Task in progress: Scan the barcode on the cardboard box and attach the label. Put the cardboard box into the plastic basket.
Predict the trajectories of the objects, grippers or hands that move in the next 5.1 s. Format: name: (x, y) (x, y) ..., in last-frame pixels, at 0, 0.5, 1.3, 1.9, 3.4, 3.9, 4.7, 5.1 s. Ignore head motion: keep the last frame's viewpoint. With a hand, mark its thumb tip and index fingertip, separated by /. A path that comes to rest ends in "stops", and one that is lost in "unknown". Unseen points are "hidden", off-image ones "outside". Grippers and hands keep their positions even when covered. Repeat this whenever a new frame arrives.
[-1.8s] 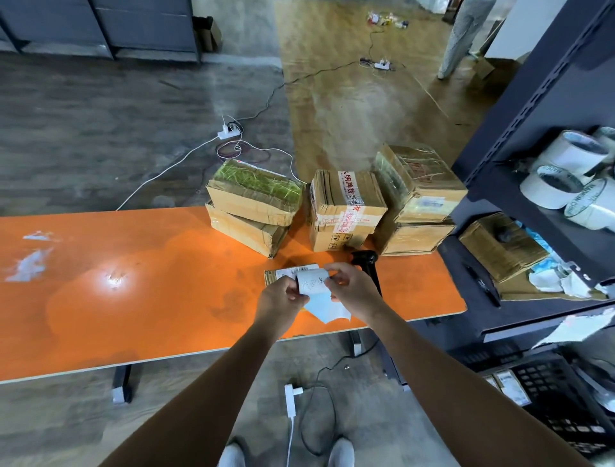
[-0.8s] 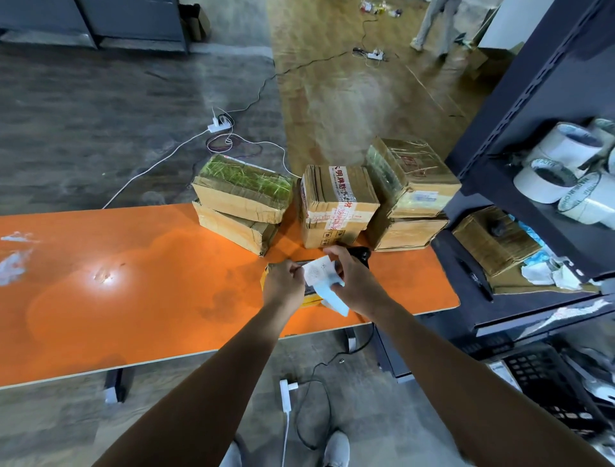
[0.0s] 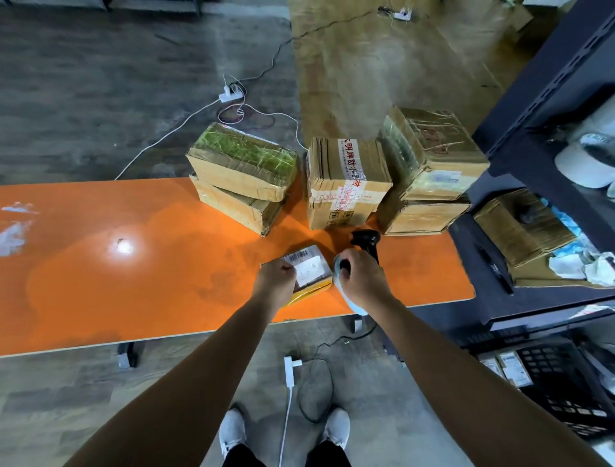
small yellow-taped cardboard box: (302, 273) (302, 273) (302, 273) (295, 274) outside hidden outside outside
white sticker label: (308, 271) (311, 268) (318, 269) (312, 271) outside hidden outside outside
left hand: (287, 272)/(297, 277) (292, 267)/(301, 276) (304, 263)/(297, 269) (274, 282)/(241, 273) outside unknown
right hand: (343, 266)/(341, 259) (322, 258)/(325, 264) (329, 270)/(334, 275) (324, 265)/(335, 261) outside unknown

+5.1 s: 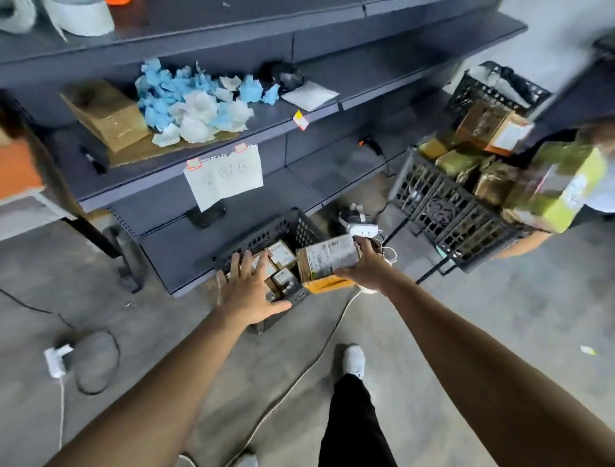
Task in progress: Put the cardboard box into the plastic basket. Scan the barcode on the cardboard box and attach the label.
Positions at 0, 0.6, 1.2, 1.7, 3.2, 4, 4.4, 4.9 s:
small yellow-taped cardboard box: (329, 263) (319, 237) (308, 266) (304, 273) (345, 247) hidden hidden hidden
white sticker label: (345, 255) (325, 229) hidden hidden hidden hidden hidden hidden
left hand: (290, 303)/(262, 249) (305, 260)/(278, 234) (297, 268)/(277, 251) (297, 274)/(280, 257) (292, 241)/(224, 213) outside outside outside
right hand: (336, 272)/(353, 239) (324, 240)/(326, 217) (314, 260)/(297, 254) (308, 266)/(295, 260) (292, 213)/(287, 173) outside outside outside

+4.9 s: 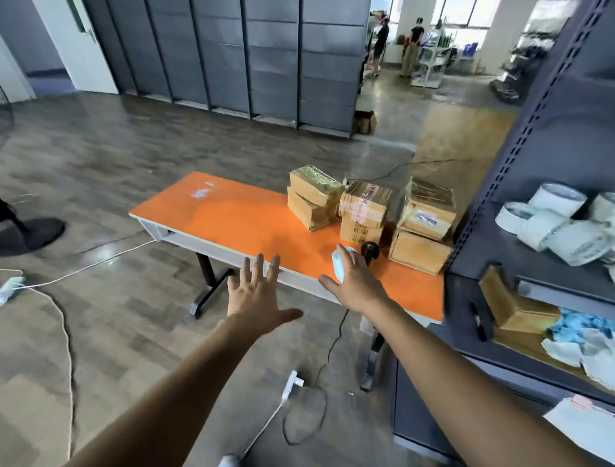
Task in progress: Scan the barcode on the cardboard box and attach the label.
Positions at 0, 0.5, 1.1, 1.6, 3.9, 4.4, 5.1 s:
long cardboard box with yellow-green tape: (315, 185) (315, 185) (315, 185) (315, 181) (297, 227) stops
black barcode scanner: (369, 252) (369, 252) (369, 252) (369, 252) (369, 252) (368, 251) (365, 239)
left hand: (303, 308)/(273, 249) (283, 238)/(269, 197) (294, 201)/(283, 169) (302, 178)/(299, 163) (279, 229)/(277, 216) (305, 232)/(296, 205) (286, 231)/(285, 211)
right hand: (319, 274)/(339, 242) (297, 217)/(319, 199) (310, 186)/(327, 178) (321, 184)/(340, 183) (313, 228)/(328, 222) (362, 247)/(371, 246) (355, 235)/(356, 237)

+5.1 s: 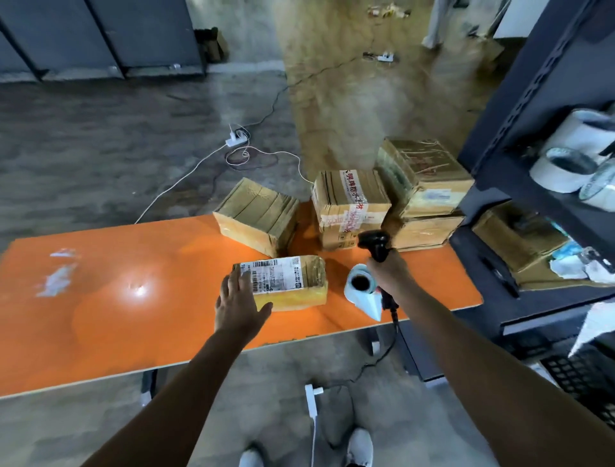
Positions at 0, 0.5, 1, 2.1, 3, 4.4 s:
blue-backed label roll: (362, 287) (362, 287) (362, 287) (362, 287) (357, 279) (332, 276)
black barcode scanner: (380, 258) (304, 266) (286, 262) (402, 269) (384, 262) (384, 262)
left hand: (270, 304)/(246, 269) (256, 316)/(243, 273) (257, 316)/(245, 277) (336, 292)/(330, 256) (332, 293)/(327, 261) (317, 271)/(303, 247)
right hand: (370, 262)/(373, 266) (294, 264)/(302, 275) (283, 261)/(289, 272) (391, 280)/(398, 280) (341, 288)/(355, 278) (333, 255)/(336, 237)

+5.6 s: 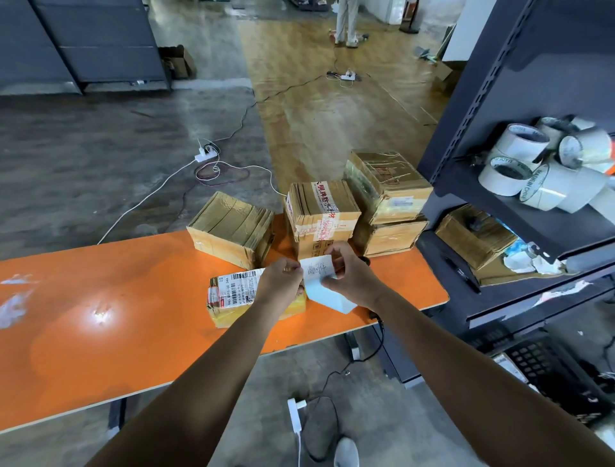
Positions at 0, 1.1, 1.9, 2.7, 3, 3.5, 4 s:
long cardboard box with yellow-green tape: (250, 296) (250, 296) (250, 296) (250, 296) (262, 294) (260, 297) (348, 346)
white sticker label: (316, 269) (310, 282) (295, 283) (290, 291) (289, 288) (288, 293) (387, 365)
left hand: (299, 268)/(301, 267) (293, 283)/(295, 292) (277, 284)/(273, 292) (277, 285)/(269, 293) (252, 281)/(238, 276) (243, 317)/(216, 279) (318, 362)/(308, 305)
right hand: (322, 282)/(327, 255) (324, 298)/(326, 278) (302, 271)/(306, 282) (294, 279)/(307, 279) (291, 281)/(302, 270) (282, 312)/(293, 273) (365, 381)/(406, 340)

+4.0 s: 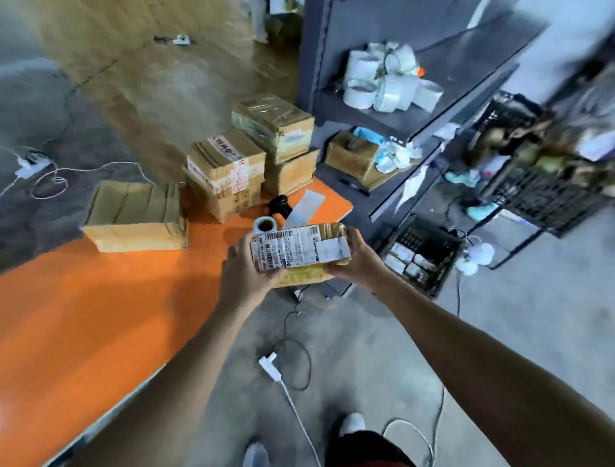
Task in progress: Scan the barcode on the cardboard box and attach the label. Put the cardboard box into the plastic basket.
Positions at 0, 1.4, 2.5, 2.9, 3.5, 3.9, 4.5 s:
long cardboard box with yellow-green tape: (300, 254) outside (522, 195) (478, 203) (425, 260) (405, 265) (399, 264)
white sticker label: (333, 249) outside (524, 179) (482, 188) (425, 245) hidden hidden
left hand: (284, 273)/(256, 236) outside (525, 198)/(514, 198) (473, 209)/(463, 212) (425, 263)/(411, 270) (411, 268)/(391, 273) (408, 269)/(391, 266)
right hand: (323, 270)/(338, 230) outside (524, 191)/(516, 186) (485, 198)/(479, 192) (427, 252)/(423, 246) (410, 263)/(403, 253) (404, 262)/(397, 249)

